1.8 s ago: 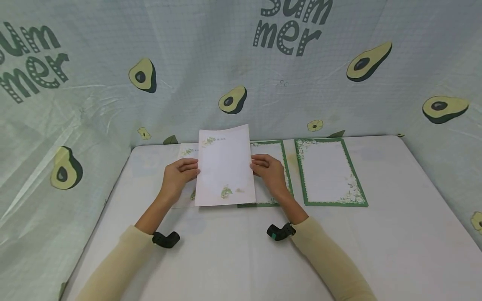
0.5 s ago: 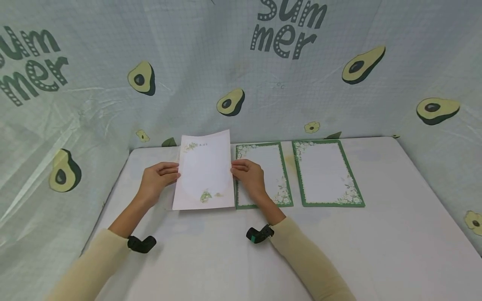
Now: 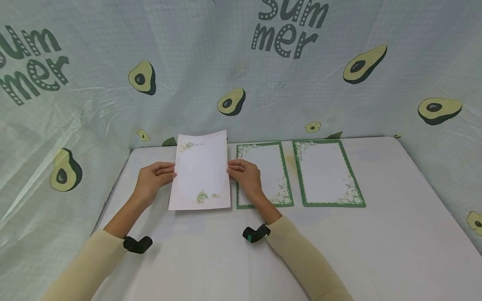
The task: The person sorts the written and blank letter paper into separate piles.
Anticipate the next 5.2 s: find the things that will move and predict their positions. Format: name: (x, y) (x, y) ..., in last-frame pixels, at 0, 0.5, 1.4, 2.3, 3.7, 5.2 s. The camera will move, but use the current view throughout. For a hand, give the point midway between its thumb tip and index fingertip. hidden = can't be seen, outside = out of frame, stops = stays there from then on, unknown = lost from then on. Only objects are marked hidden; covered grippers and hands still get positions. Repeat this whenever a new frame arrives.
left hand: (171, 169) (167, 169) (165, 171) (168, 171) (168, 171) (213, 175)
right hand: (224, 166) (219, 167) (215, 167) (216, 167) (222, 165) (277, 173)

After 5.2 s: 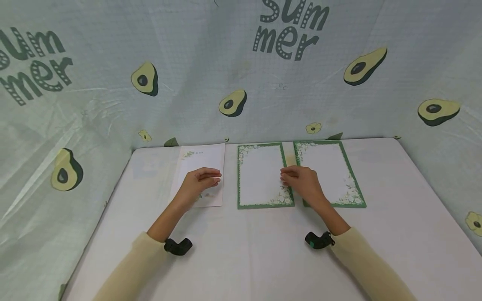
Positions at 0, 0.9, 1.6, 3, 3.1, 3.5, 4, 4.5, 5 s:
green-bordered letter paper: (263, 174) (263, 174) (263, 174) (263, 174) (263, 174) (263, 174) (264, 170) (265, 170) (270, 168)
left hand: (214, 176) (229, 174) (234, 172) (237, 169) (236, 169) (237, 169) (236, 167) (237, 166) (241, 165)
right hand: (278, 173) (288, 173) (285, 171) (282, 169) (281, 168) (283, 167) (285, 166) (287, 165) (293, 164)

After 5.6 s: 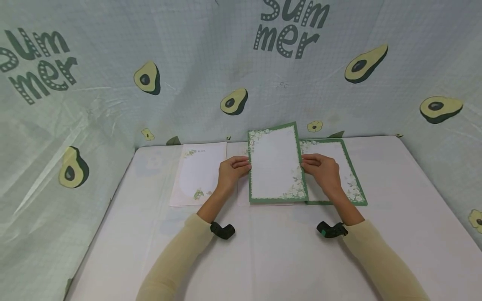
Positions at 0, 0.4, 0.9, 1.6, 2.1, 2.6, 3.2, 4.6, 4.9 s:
green-bordered letter paper: (276, 164) (279, 162) (289, 163) (304, 166) (312, 163) (312, 162) (314, 161) (325, 163) (327, 163)
left hand: (247, 163) (250, 161) (259, 161) (273, 161) (281, 161) (282, 160) (282, 161) (295, 163) (298, 162)
right hand: (299, 160) (302, 159) (311, 160) (328, 164) (338, 162) (340, 160) (339, 159) (352, 160) (353, 160)

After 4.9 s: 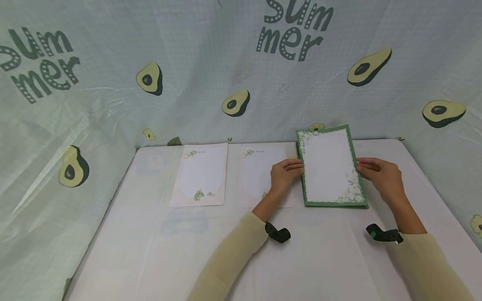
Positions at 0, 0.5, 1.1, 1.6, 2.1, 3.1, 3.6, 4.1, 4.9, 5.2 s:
left hand: (299, 165) (299, 166) (303, 167) (302, 168) (300, 171) (282, 160) (246, 161) (234, 169) (237, 173) (239, 171)
right hand: (355, 163) (355, 164) (356, 164) (354, 165) (353, 166) (346, 166) (313, 168) (291, 170) (286, 170) (286, 169)

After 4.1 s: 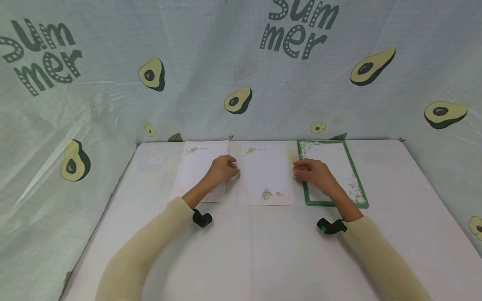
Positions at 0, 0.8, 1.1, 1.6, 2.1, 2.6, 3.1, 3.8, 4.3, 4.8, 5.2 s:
pink floral letter paper: (266, 172) (266, 173) (267, 172) (265, 170) (264, 167) (264, 167) (262, 168) (261, 166) (259, 165) (255, 165) (251, 165)
left hand: (235, 166) (238, 170) (240, 168) (236, 167) (235, 165) (235, 166) (234, 167) (234, 165) (230, 165) (226, 165) (220, 166)
right hand: (292, 168) (287, 169) (287, 168) (287, 164) (285, 162) (286, 163) (284, 163) (282, 162) (282, 162) (278, 162) (275, 163)

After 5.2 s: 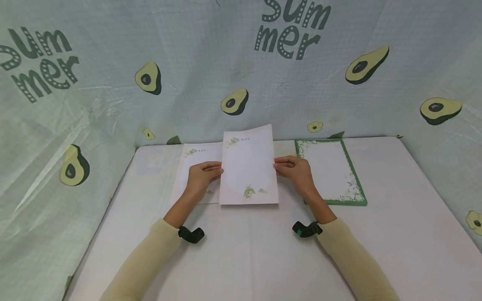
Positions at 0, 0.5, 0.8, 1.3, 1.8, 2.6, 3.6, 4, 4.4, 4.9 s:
pink floral letter paper: (249, 166) (243, 165) (239, 165) (233, 164) (228, 163) (223, 164) (214, 165) (209, 167) (205, 169) (201, 171)
left hand: (218, 167) (212, 166) (209, 165) (203, 165) (198, 164) (193, 165) (184, 167) (180, 168) (177, 169) (173, 172)
right hand: (272, 163) (266, 162) (263, 162) (256, 162) (252, 162) (247, 162) (238, 165) (231, 165) (228, 167) (224, 169)

